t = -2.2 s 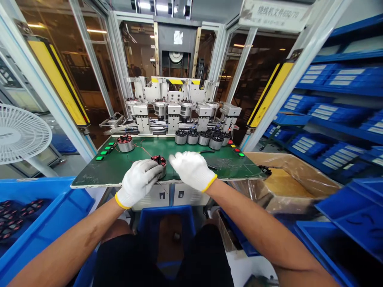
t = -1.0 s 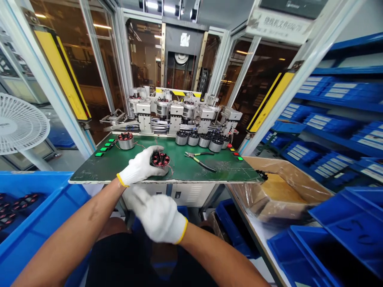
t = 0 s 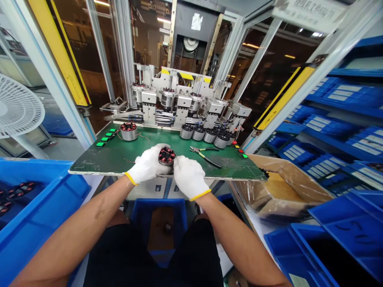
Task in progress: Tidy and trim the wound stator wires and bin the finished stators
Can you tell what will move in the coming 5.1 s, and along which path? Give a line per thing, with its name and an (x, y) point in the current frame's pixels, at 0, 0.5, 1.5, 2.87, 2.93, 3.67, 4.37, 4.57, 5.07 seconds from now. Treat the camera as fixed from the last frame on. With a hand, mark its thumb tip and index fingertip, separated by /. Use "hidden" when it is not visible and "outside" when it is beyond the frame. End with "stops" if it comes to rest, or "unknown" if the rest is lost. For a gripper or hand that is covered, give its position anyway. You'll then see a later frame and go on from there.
left hand: (172, 167)/(168, 149) (170, 168)/(169, 152) (161, 171)/(172, 154) (168, 168)/(170, 151) (168, 167)/(170, 151) unknown
right hand: (176, 160)/(175, 166) (173, 165)/(177, 163) (166, 171)/(160, 177) (183, 162)/(181, 161) (186, 166)/(183, 165) (147, 154)/(141, 146) (178, 147)/(171, 149) (181, 146)/(176, 146) (181, 147)/(177, 145)

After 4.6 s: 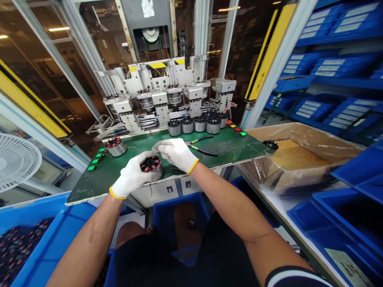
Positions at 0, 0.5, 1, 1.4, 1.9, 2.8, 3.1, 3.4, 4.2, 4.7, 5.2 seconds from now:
copper-wound metal stator: (151, 167) (151, 168) (152, 176) (154, 170) (150, 165) (153, 172) (152, 169) (152, 163) (151, 168) (148, 167) (149, 163)
left hand: (159, 173)/(156, 156) (156, 169)/(157, 155) (155, 173)/(162, 169) (153, 169)/(161, 169) (150, 184)/(161, 182) (160, 151)/(162, 154) (159, 151)/(162, 148) (154, 174)/(159, 166) (154, 169)/(158, 152) (156, 172)/(148, 146) (156, 173)/(154, 152)
right hand: (161, 148)/(155, 150) (162, 149)/(160, 148) (159, 181)/(163, 184) (165, 162)/(156, 151) (168, 163)/(166, 160) (165, 178)/(166, 178) (164, 180)/(165, 179) (161, 185)/(164, 184) (162, 166)/(162, 157) (175, 173)/(170, 167) (156, 169)/(154, 155)

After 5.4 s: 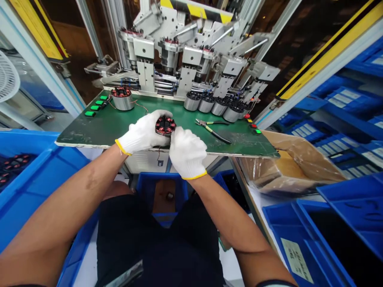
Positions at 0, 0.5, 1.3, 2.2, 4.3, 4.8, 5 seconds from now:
left hand: (170, 141)/(170, 117) (168, 141)/(171, 118) (164, 144)/(173, 124) (170, 139)/(158, 120) unknown
right hand: (174, 133)/(177, 134) (178, 136)/(178, 135) (169, 146)/(163, 151) (194, 134)/(187, 120) unknown

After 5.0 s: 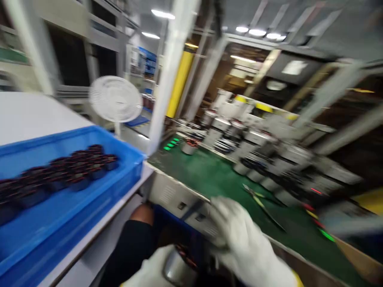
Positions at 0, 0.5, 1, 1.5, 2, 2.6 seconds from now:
copper-wound metal stator: hidden (172, 250) (172, 264) (172, 276) outside outside
green-and-black wire cutters: (262, 204) (260, 203) (270, 244) outside outside outside
right hand: (217, 235)/(210, 206) (256, 213)/(261, 199) (276, 251)/(265, 231) outside/(211, 259) outside outside/(214, 257)

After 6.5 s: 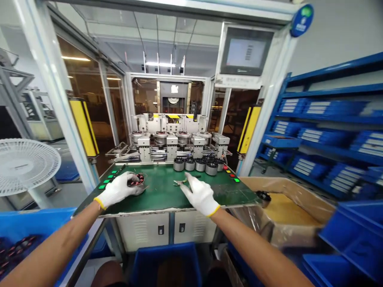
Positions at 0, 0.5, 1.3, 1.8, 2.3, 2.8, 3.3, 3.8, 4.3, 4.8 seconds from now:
copper-wound metal stator: (136, 184) (150, 190) (148, 190) (148, 176) (150, 191) stops
left hand: (142, 188)/(139, 183) (155, 198)/(152, 190) (151, 193)/(150, 189) (156, 184)/(156, 178) (156, 183)/(157, 182) (156, 184)/(158, 183) (156, 184)/(157, 183) (154, 185)/(155, 180) (150, 194)/(152, 176) (148, 184)/(154, 179)
right hand: (182, 183)/(185, 173) (164, 182)/(162, 182) (171, 189)/(170, 189) (169, 178)/(168, 178) (165, 184)/(164, 184) (160, 191)/(163, 196) (160, 192)/(161, 199) (174, 168)/(172, 172) (154, 189)/(155, 189) (158, 189)/(158, 185)

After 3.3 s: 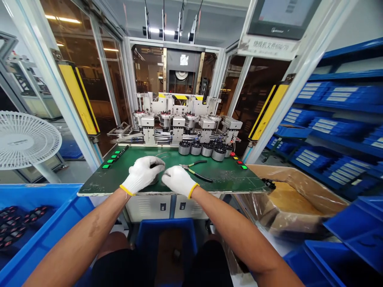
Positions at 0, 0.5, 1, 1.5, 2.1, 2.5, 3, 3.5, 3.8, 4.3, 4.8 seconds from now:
left hand: (162, 166)/(163, 166) (160, 167)/(160, 162) (155, 176)/(156, 158) (153, 166)/(159, 162) (156, 167)/(148, 165) (156, 167)/(147, 165) (155, 167)/(146, 167) (156, 167)/(147, 168) (156, 183)/(156, 169) (136, 164)/(133, 166) (152, 179)/(167, 166)
right hand: (165, 175)/(167, 182) (182, 150)/(179, 155) (160, 171)/(161, 171) (164, 172)/(163, 167) (179, 155)/(179, 149) (168, 172)/(166, 165) (172, 171)/(169, 167) (184, 174)/(184, 173) (178, 176)/(177, 171) (175, 175)/(173, 172) (148, 194)/(147, 191)

